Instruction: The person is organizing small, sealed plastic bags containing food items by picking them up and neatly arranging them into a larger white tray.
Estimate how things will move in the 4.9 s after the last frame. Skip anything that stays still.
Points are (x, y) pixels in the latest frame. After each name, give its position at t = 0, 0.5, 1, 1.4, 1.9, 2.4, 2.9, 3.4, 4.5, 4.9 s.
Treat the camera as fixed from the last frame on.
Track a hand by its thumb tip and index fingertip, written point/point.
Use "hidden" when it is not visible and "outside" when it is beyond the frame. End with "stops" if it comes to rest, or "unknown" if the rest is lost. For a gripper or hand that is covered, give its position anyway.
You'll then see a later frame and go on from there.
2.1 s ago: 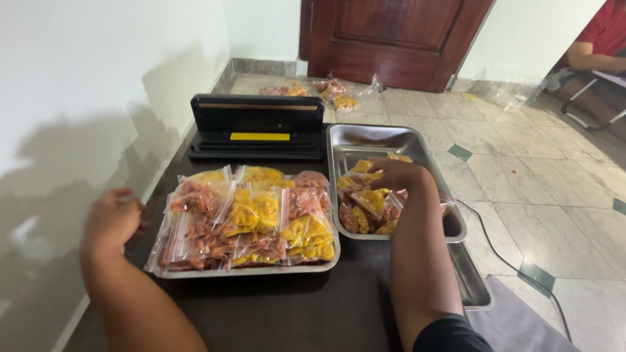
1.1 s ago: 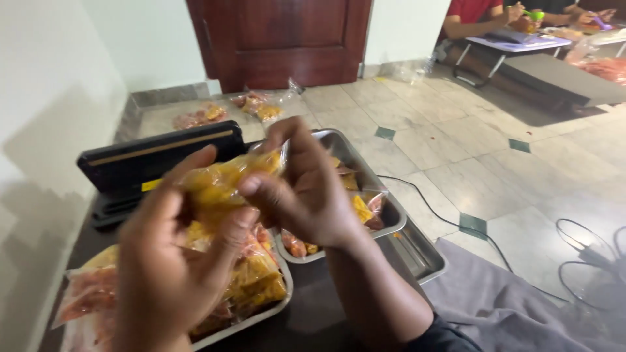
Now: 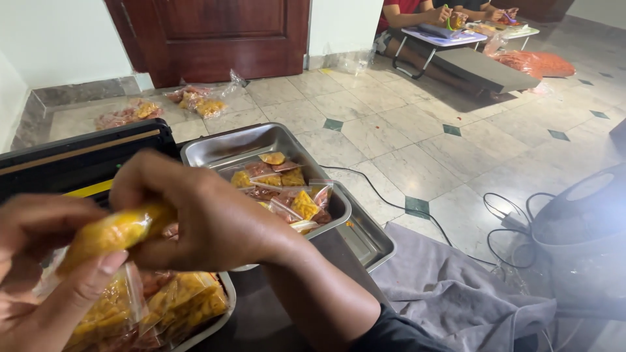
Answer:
zip bag of yellow food: (117, 233) (112, 229) (154, 227) (171, 238) (153, 163) (127, 182) (173, 173) (142, 216) (85, 261) (92, 260)
right hand: (134, 255)/(125, 209) (125, 220)/(87, 156) (137, 263)/(173, 212) (140, 195)/(194, 200) (143, 183)/(177, 200) (145, 223)/(140, 186) (193, 172)/(187, 164) (155, 202)/(141, 211) (101, 258)/(91, 258) (172, 197)/(161, 173)

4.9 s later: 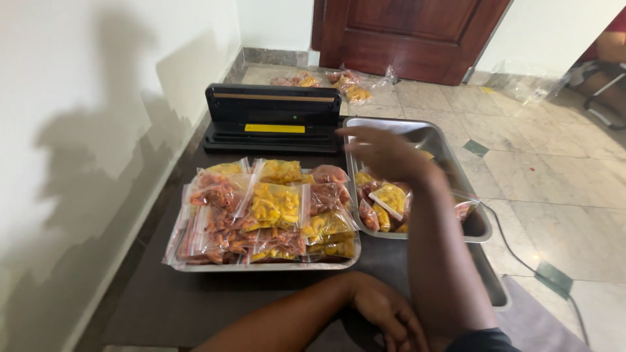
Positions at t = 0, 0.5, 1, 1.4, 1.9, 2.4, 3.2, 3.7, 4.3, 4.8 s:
zip bag of yellow food: (390, 198) (393, 189) (365, 142) (374, 179) (368, 183) (358, 192) (334, 187) (303, 199) stops
left hand: (407, 343)/outside (417, 330)/(432, 336) (414, 336)/(432, 342) (416, 344)/outside (405, 340)/(428, 350) (411, 341)/(428, 349) (416, 344)/outside (413, 344)/(427, 351) (413, 343)/(431, 349) (410, 342)/(427, 345)
right hand: (349, 150)/(343, 130) (395, 204)/(382, 171) (370, 149)/(380, 123) (366, 129)/(356, 126) (371, 179)/(351, 150) (366, 176)/(365, 127) (338, 172)/(332, 171) (311, 191)/(301, 186) (383, 166)/(362, 162) (379, 203)/(376, 189)

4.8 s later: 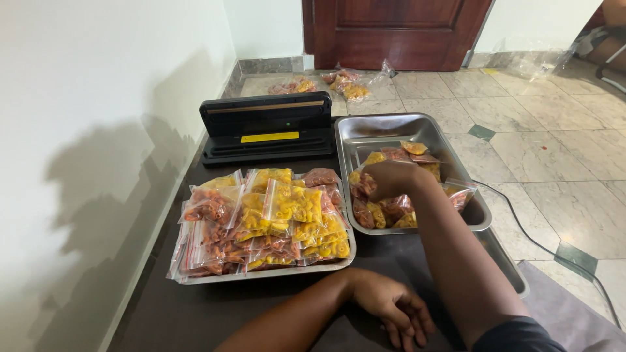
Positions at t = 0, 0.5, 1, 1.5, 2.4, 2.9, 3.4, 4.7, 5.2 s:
zip bag of red food: (367, 184) (376, 162) (385, 152) (386, 140) (308, 157) (300, 177) (307, 176) stops
right hand: (370, 199)/(366, 184) (384, 155)/(374, 161) (407, 149)/(393, 142) (384, 138)/(384, 129) (315, 162)/(306, 154) (321, 176)/(306, 170) (315, 166)/(311, 188) (384, 193)/(381, 196) (404, 190)/(403, 187)

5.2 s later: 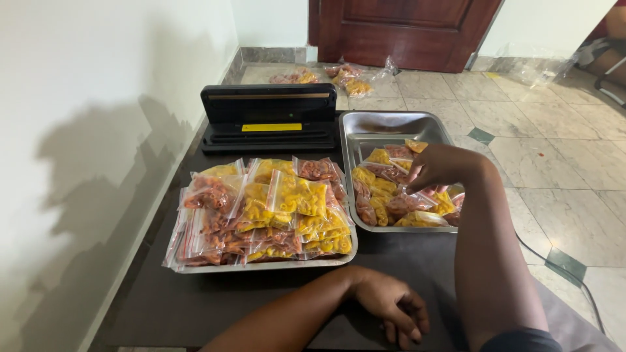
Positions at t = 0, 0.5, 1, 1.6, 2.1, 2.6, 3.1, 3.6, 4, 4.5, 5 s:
zip bag of red food: (409, 201) (413, 165) (404, 151) (399, 170) (343, 150) (321, 178) (335, 170) (326, 180) (349, 160) (347, 138) (237, 143)
left hand: (415, 336)/(424, 335) (415, 336)/(424, 335) (415, 335)/(424, 335) (423, 316)/(437, 304) (344, 160)/(349, 151) (341, 192)/(310, 139) (328, 184)/(324, 137) (324, 197)/(313, 135) (152, 162)/(157, 168) (188, 193)/(196, 196) (193, 194)/(199, 198)
right hand: (409, 189)/(408, 186) (430, 147)/(422, 148) (443, 143)/(424, 145) (420, 138)/(414, 158) (400, 183)/(364, 146) (353, 186)/(340, 155) (357, 172)/(366, 143) (339, 181)/(338, 153) (349, 166)/(350, 133) (360, 136)/(363, 105) (242, 134)/(244, 114)

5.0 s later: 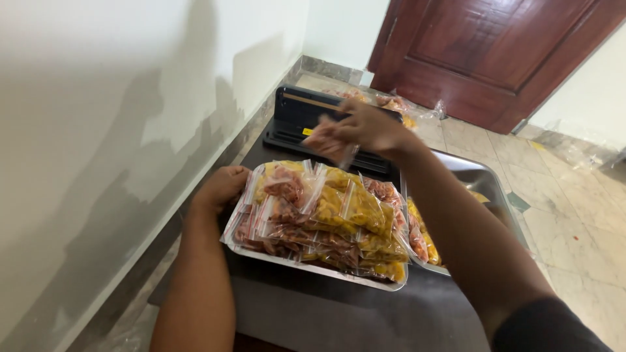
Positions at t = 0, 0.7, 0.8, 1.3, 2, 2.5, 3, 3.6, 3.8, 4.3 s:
zip bag of red food: (331, 142) (293, 174) (293, 174) (299, 160) (296, 168) stops
left hand: (253, 176)/(255, 182) (251, 176)/(255, 180) (250, 176)/(254, 180) (250, 178)/(254, 182) (250, 177)/(255, 180) (241, 163)/(244, 164) (250, 166)/(247, 169) (260, 166)/(254, 171) stops
right hand: (333, 135)/(337, 117) (293, 152)/(290, 152) (295, 173)/(290, 155) (319, 152)/(311, 150) (305, 159)/(293, 164) (433, 166)/(411, 160) (423, 219)/(420, 199) (414, 243)/(406, 230) (418, 239)/(409, 229) (423, 225)/(415, 225)

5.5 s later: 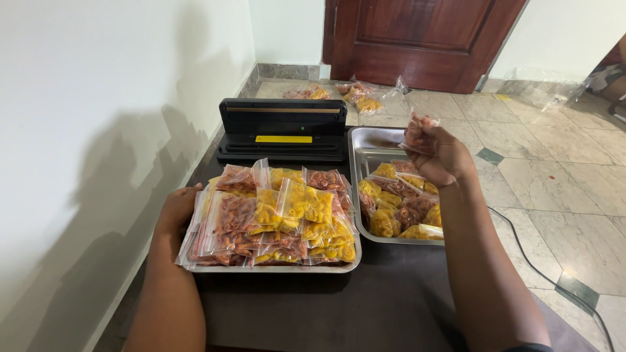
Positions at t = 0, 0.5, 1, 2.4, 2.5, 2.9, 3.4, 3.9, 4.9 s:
zip bag of red food: (421, 135) (450, 136) (258, 171) (229, 198) (227, 198) (247, 191) stops
zip bag of red food: (368, 203) (368, 203) (368, 203) (368, 203) (368, 203) (368, 203) (368, 203) (368, 198) (368, 190)
right hand: (423, 127)/(421, 119) (476, 107)/(433, 115) (246, 157)/(248, 142) (224, 180)/(223, 175) (229, 199)/(231, 193) (351, 144)/(357, 139) (369, 185)/(370, 172) (369, 208)/(365, 196) (374, 199)/(371, 189)

